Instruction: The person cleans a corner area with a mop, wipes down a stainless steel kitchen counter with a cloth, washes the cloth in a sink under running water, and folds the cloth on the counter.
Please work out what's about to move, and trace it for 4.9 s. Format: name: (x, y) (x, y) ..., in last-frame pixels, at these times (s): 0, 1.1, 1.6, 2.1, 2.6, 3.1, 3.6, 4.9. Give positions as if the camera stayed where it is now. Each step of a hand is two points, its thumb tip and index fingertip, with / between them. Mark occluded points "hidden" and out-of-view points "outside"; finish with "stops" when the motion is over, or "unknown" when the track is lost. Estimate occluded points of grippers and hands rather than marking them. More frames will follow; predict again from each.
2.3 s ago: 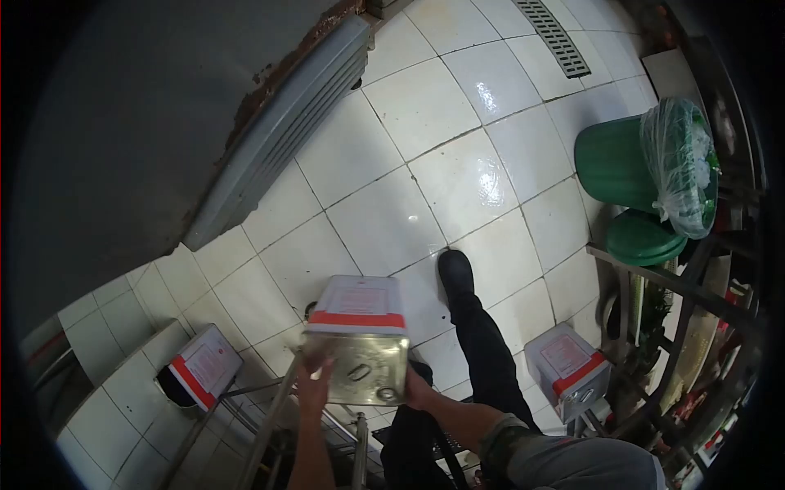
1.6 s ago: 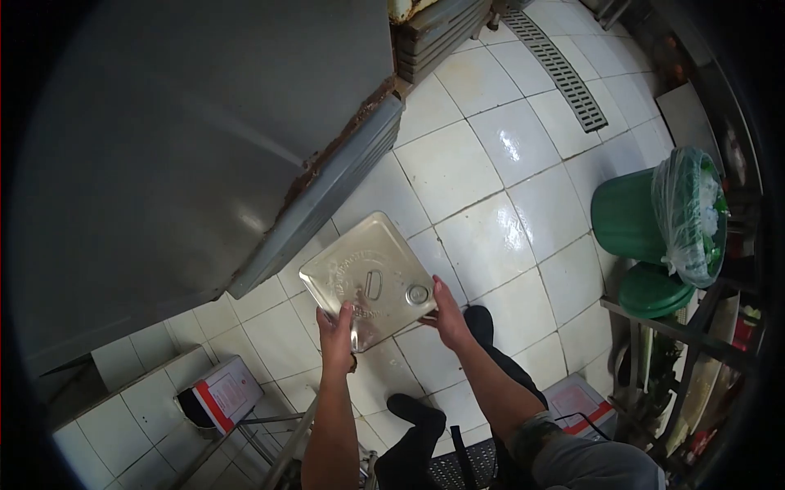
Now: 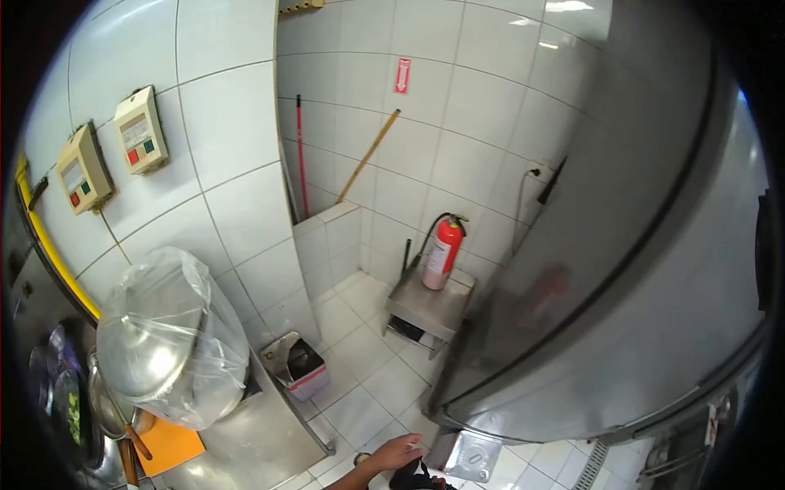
broom with silver handle and yellow head: hidden (282, 149) (282, 149) (293, 151) (292, 121) (296, 107) (296, 122) hidden

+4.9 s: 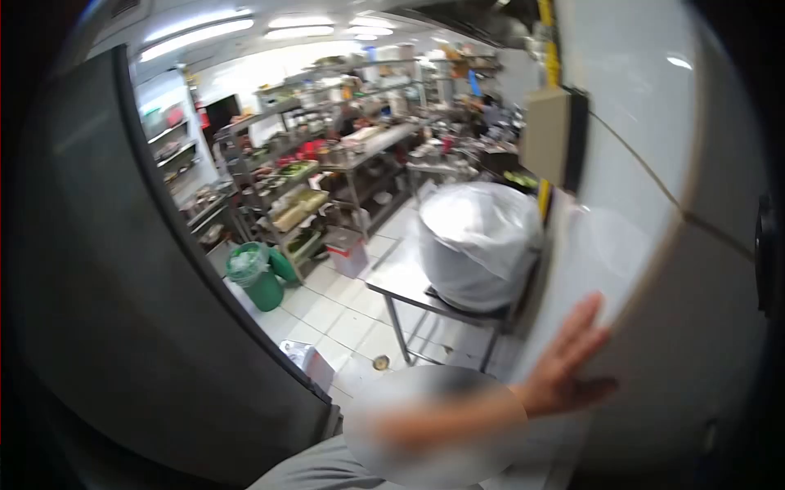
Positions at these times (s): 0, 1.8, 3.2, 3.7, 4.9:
folded off-white cloth: hidden (464, 168) (464, 168) (464, 168) (429, 170)
left hand: (607, 380)/(606, 322) (286, 290)/(288, 292) (333, 254)/(331, 259) (420, 174)/(423, 174) (430, 170)/(436, 173)
right hand: (667, 442)/(674, 441) (349, 252)/(350, 257) (392, 199)/(396, 203) (408, 193)/(412, 198) (473, 173)/(473, 174)

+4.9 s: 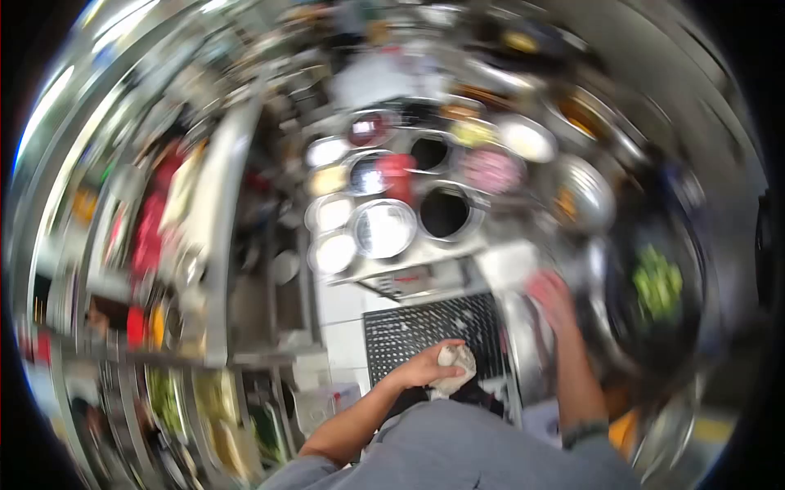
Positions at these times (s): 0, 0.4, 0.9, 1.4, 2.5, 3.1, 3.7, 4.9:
folded off-white cloth: (455, 367) (320, 362) (266, 389) (284, 392) (290, 390) (251, 388) (199, 352) (207, 319)
left hand: (460, 372)/(463, 343) (299, 354)/(313, 338) (251, 381)/(270, 370) (272, 387)/(286, 382) (279, 378)/(288, 378) (249, 389)/(247, 381) (198, 364)/(196, 353) (202, 359)/(211, 367)
right hand: (542, 277)/(538, 274) (479, 329)/(480, 322) (265, 395)/(261, 369) (281, 398)/(283, 376) (278, 400)/(281, 392) (256, 380)/(255, 365) (197, 340)/(206, 333) (203, 276)/(212, 269)

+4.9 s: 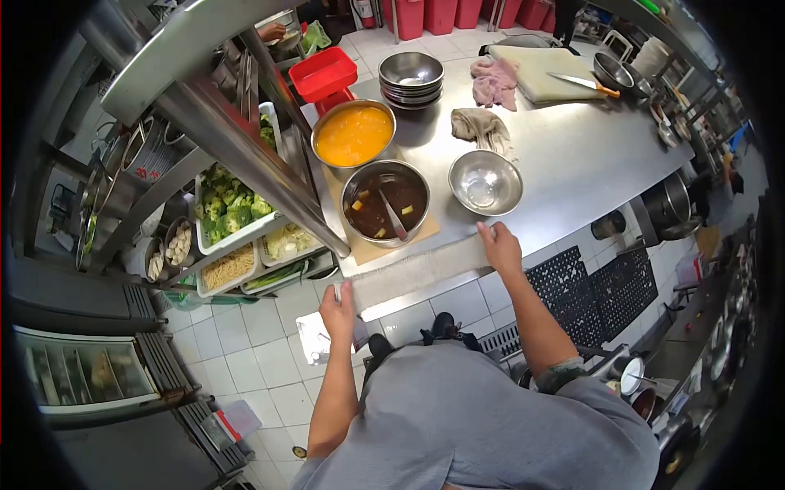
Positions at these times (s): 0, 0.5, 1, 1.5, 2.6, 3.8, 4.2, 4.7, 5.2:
folded off-white cloth: (417, 271) (422, 273) (383, 291) (388, 285) (398, 281) (328, 317) (294, 328) (304, 333) (280, 312)
left hand: (346, 281)/(340, 293) (344, 275)/(339, 286) (346, 282)/(343, 292) (348, 285)/(346, 291) (383, 286)/(364, 288) (319, 299)/(324, 293) (265, 326)/(316, 302) (273, 326)/(320, 301) (262, 295)/(290, 289)
right hand: (481, 226)/(493, 231) (494, 231)/(505, 240) (371, 283)/(381, 274) (363, 286)/(367, 283) (409, 273)/(417, 270) (315, 322)/(320, 315) (276, 331)/(288, 311) (262, 376)/(273, 265) (299, 334)/(295, 303)

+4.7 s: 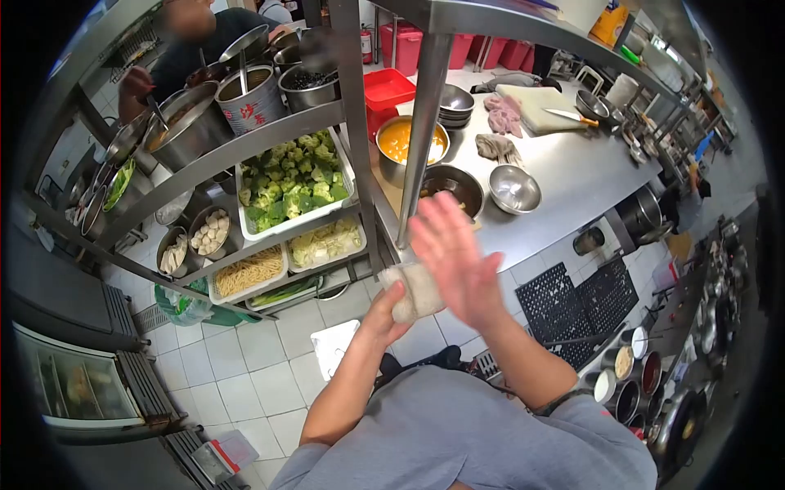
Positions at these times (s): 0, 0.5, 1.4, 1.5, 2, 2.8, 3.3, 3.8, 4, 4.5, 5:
folded off-white cloth: (413, 292) (391, 272) (389, 310) (403, 299) (448, 273) (441, 279) (432, 284) (434, 281) (434, 283) (433, 280) (389, 372)
empty stainless steel bowl: (514, 190) (514, 190) (514, 190) (513, 189) (470, 97) (450, 97) stops
crumpled beige rag: (498, 149) (498, 149) (498, 149) (498, 149) (498, 149) (595, 186) (567, 186) (504, 175) (541, 169) (540, 225) (531, 181)
left hand: (392, 280)/(420, 265) (371, 255)/(397, 251) (394, 300)/(394, 295) (411, 290)/(409, 284) (454, 265)/(441, 262) (441, 264)/(429, 267) (426, 267)/(421, 275) (431, 262)/(425, 272) (432, 265)/(422, 271) (432, 264)/(422, 269) (385, 362)/(376, 359)
right hand: (499, 252)/(441, 197) (414, 290)/(412, 258) (541, 209)/(551, 210) (533, 205)/(544, 209) (498, 105)/(493, 107) (595, 188)/(601, 180) (575, 191)/(571, 185) (505, 182)/(501, 175) (547, 170)/(544, 168) (546, 236)/(544, 227) (545, 191)/(540, 184)

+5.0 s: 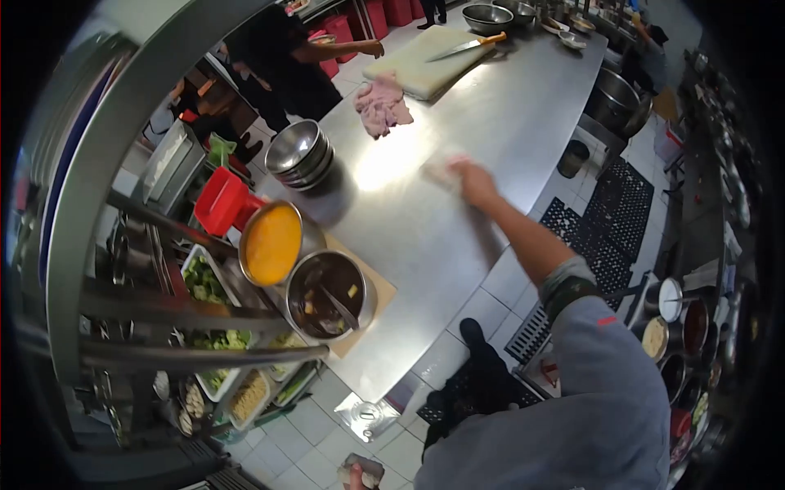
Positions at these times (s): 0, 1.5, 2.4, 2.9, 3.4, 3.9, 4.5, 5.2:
folded off-white cloth: (363, 470) hidden (398, 460) outside outside outside outside outside
crumpled beige rag: (448, 171) (420, 119) (420, 119) hidden hidden hidden hidden hidden

